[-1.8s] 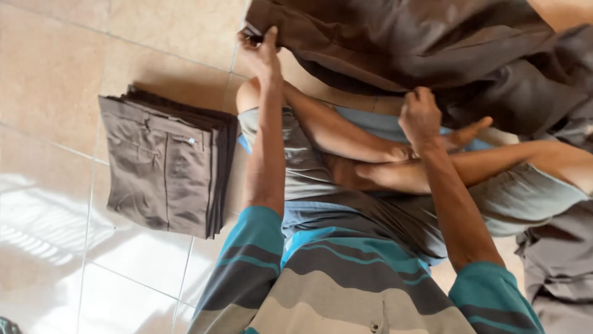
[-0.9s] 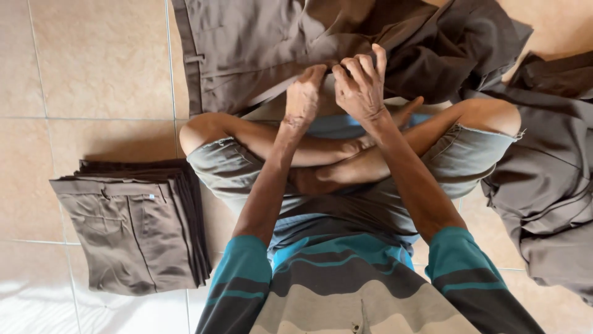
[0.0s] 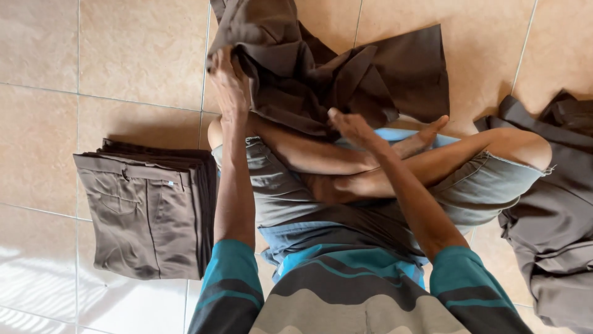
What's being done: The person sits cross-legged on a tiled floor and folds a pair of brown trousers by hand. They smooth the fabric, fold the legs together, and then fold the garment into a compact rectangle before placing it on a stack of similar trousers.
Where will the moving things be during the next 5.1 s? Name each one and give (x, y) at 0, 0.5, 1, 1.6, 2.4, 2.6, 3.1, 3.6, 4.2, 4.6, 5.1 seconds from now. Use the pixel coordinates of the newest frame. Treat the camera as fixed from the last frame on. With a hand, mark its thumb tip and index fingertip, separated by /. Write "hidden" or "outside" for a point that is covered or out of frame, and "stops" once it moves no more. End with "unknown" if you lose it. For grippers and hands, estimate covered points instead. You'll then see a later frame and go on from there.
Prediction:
brown trousers: (320, 76) (315, 83) (314, 74) (318, 65) (306, 47) (304, 48) (301, 49) (305, 47) (303, 54) (300, 52) (301, 58)
left hand: (226, 57)/(237, 55) (209, 73)/(214, 64) (199, 78)/(201, 72) (193, 72)/(200, 66) (223, 87)/(220, 76) (264, 98)/(272, 80) (285, 104)/(289, 98) (293, 97)/(296, 98) (297, 108)/(298, 100) (297, 102)/(299, 105) (296, 98)/(298, 101)
right hand: (331, 112)/(328, 127) (399, 77)/(402, 79) (394, 64)/(392, 25) (428, 47)/(425, 36) (393, 105)/(385, 92) (411, 85)/(417, 73) (412, 85)/(423, 84) (416, 79)/(425, 83) stops

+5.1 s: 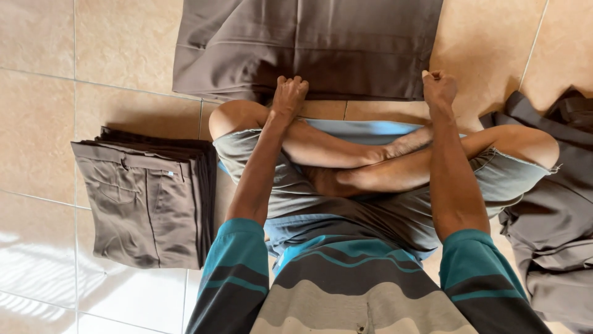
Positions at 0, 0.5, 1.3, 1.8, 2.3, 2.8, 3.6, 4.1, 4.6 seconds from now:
brown trousers: (306, 48) (304, 45) (309, 43) (308, 44) (314, 44) (310, 44) (289, 41) (340, 46) (326, 46)
left hand: (300, 89)/(302, 93) (303, 91)/(305, 92) (311, 90)/(313, 92) (311, 101)/(314, 99) (315, 97)/(297, 69) (317, 96)/(296, 68) (318, 95)/(302, 69) (324, 101)/(322, 83) (318, 76)/(313, 70)
right hand: (425, 74)/(428, 76) (425, 74)/(428, 77) (425, 74)/(429, 78) (424, 80)/(426, 77) (320, 91)/(324, 69) (419, 68)/(436, 63) (390, 59)/(404, 57) (440, 57)/(470, 50) (405, 57)/(408, 47)

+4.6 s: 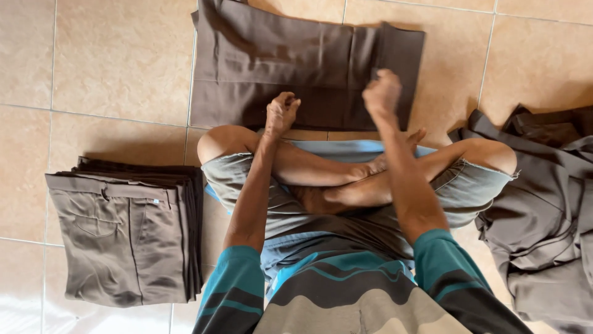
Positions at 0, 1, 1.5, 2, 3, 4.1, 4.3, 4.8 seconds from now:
brown trousers: (304, 72) (321, 76) (323, 75) (303, 74) (316, 72) (316, 75) (333, 72) (327, 72)
left hand: (299, 100)/(293, 94) (297, 110)/(294, 104) (302, 105)/(298, 103) (291, 107)/(281, 100) (306, 114)/(301, 89) (306, 120)/(301, 98) (310, 109)/(308, 110) (288, 109)/(269, 76)
right hand: (376, 81)/(378, 73) (419, 97)/(421, 97) (346, 107)/(352, 98) (375, 88)/(382, 81) (415, 90)/(432, 77) (412, 90)/(420, 91) (448, 75)/(464, 77) (437, 90)/(449, 94)

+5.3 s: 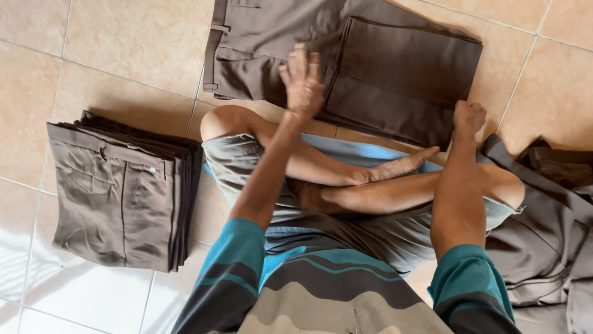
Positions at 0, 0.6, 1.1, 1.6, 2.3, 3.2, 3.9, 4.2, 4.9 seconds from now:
brown trousers: (345, 67) (345, 69) (355, 66) (294, 55) (344, 68) (343, 66) (320, 70) (332, 35) (362, 66)
left hand: (322, 87)/(314, 53) (347, 107)/(345, 86) (364, 104)/(362, 94) (324, 110)/(334, 107) (289, 83)/(282, 81) (295, 79)/(275, 80) (344, 32)/(350, 21) (419, 53)/(423, 51) (324, 108)/(310, 98)
right hand: (461, 110)/(471, 115) (460, 101)/(465, 110) (503, 31)/(511, 45) (327, 62)/(327, 55) (407, 91)/(404, 99) (397, 106)/(397, 84) (416, 7)/(398, 6) (421, 44)/(400, 47) (370, 109)/(380, 112)

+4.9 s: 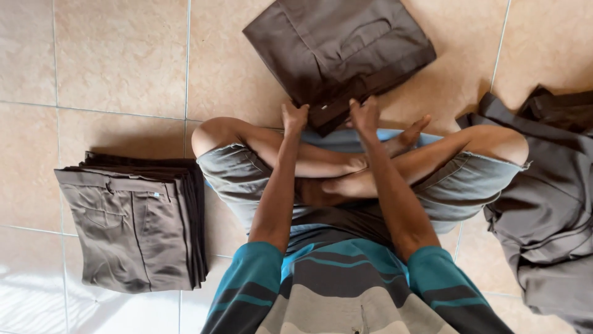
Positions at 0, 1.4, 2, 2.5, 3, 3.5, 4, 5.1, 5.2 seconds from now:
brown trousers: (338, 54) (346, 37) (362, 46) (360, 47) (359, 46) (357, 41) (317, 43) stops
left hand: (310, 104)/(295, 97) (309, 104)/(300, 104) (279, 63)/(270, 55) (273, 63)/(268, 64) (269, 61)/(265, 63) (332, 102)/(319, 103) (274, 88)/(263, 89) (272, 84)/(260, 79) (272, 86)/(261, 82)
right hand: (355, 95)/(367, 96) (417, 53)/(421, 47) (352, 148)/(359, 135) (357, 144)/(365, 126) (366, 138)/(367, 132) (359, 134)/(362, 129) (385, 72)/(398, 68) (380, 66)/(404, 50) (384, 74)/(402, 62)

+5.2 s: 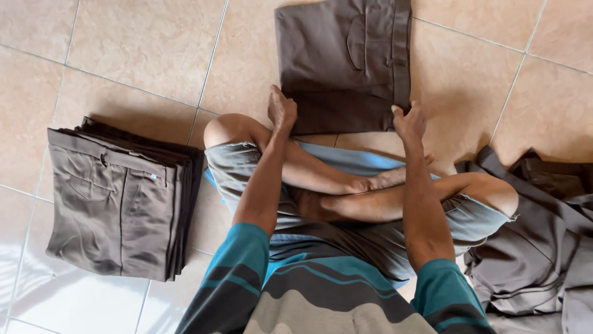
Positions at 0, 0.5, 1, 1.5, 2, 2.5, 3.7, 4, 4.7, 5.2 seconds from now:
brown trousers: (345, 65) (352, 73) (350, 72) (353, 73) (349, 78) (351, 79) (50, 198) outside (99, 212) (99, 212)
left hand: (290, 95)/(280, 89) (297, 96)/(284, 77) (291, 98)/(281, 95) (303, 102)/(296, 80) (295, 89)/(276, 77) (299, 88)/(284, 88) outside outside (138, 173)/(93, 185) (472, 114)/(470, 58)
right hand: (395, 108)/(414, 101) (382, 115)/(408, 99) (393, 119)/(407, 115) (373, 115)/(389, 98) (385, 104)/(408, 91) (389, 100)/(413, 95) unknown

